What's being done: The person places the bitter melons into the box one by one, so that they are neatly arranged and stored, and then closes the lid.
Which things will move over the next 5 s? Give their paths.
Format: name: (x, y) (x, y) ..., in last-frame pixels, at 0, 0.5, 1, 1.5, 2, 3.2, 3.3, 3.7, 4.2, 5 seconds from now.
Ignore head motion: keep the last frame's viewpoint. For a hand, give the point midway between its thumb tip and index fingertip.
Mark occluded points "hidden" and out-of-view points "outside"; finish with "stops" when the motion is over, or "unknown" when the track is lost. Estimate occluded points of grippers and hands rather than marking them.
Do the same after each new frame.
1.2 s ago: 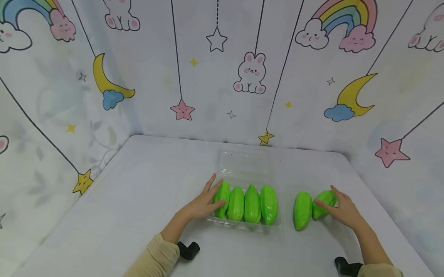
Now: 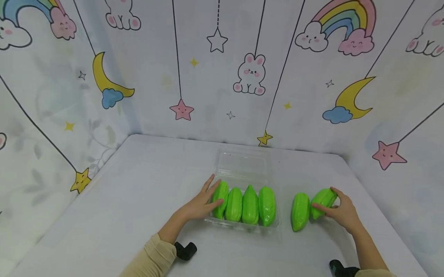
green bitter melon: (323, 202) (317, 198) (301, 196) (284, 195) (268, 194) (241, 195) (238, 195) (233, 197) stops
right hand: (327, 198) (319, 192) (302, 190) (284, 190) (267, 188) (238, 189) (236, 190) (230, 191) (225, 192) (232, 189)

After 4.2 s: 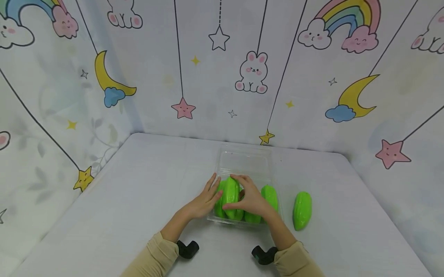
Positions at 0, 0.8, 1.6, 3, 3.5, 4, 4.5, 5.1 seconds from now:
right hand: (227, 191) (234, 188) (271, 187) (313, 196) (312, 197) (307, 201) (305, 204) (305, 205)

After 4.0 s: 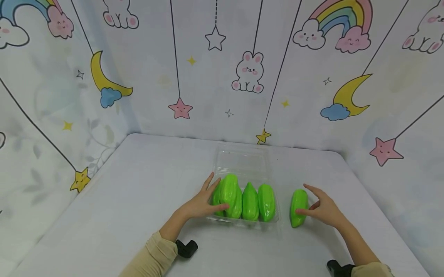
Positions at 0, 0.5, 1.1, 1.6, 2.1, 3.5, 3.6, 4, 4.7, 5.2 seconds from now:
green bitter melon: (299, 208) (299, 208) (299, 208) (300, 205) (300, 197) (265, 191) (262, 191) (253, 191) (245, 194) (245, 194)
right hand: (303, 199) (301, 202) (301, 202) (303, 199) (302, 193) (265, 184) (263, 184) (254, 185) (245, 188) (245, 187)

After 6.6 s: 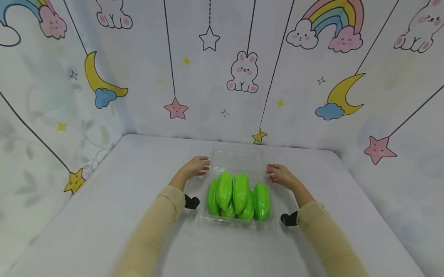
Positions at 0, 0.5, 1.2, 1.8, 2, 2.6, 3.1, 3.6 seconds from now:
left hand: (210, 160) (212, 157) (207, 171) (201, 197) (203, 208) (205, 214) stops
right hand: (269, 167) (271, 162) (279, 178) (276, 188) (278, 190) (280, 220) (279, 225) (279, 224)

